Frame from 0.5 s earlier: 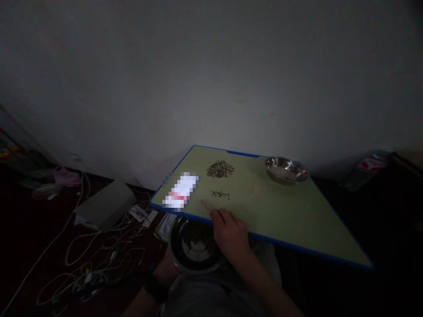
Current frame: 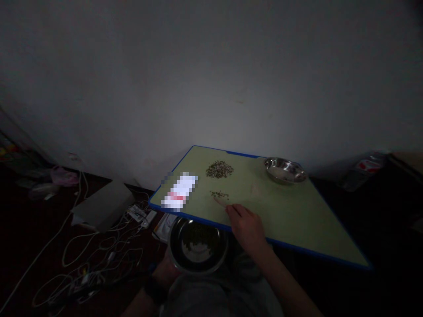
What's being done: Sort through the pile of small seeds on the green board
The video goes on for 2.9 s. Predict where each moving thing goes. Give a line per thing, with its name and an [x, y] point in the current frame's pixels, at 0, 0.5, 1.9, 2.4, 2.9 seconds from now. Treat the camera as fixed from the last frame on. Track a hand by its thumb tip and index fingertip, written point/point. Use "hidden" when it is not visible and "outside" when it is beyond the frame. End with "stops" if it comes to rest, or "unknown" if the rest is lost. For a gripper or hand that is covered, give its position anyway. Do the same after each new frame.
translucent pink plastic scraper: [222, 203] [236, 208] [230, 200] [227, 199] [224, 198]
right hand: [232, 214]/[225, 211] [245, 213]/[240, 215] [236, 200]/[234, 206] [233, 199]/[231, 206] [229, 198]/[229, 206]

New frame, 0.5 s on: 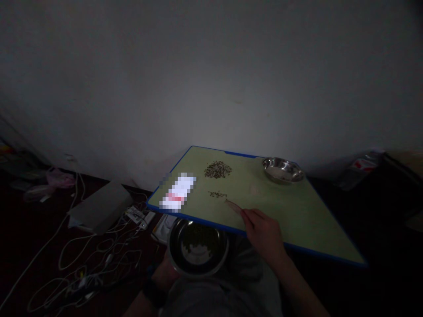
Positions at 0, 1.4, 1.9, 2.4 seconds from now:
translucent pink plastic scraper: [235, 208] [228, 200] [225, 199] [223, 198]
right hand: [243, 213]/[238, 215] [234, 200]/[232, 206] [231, 199]/[230, 206] [227, 198]/[227, 206]

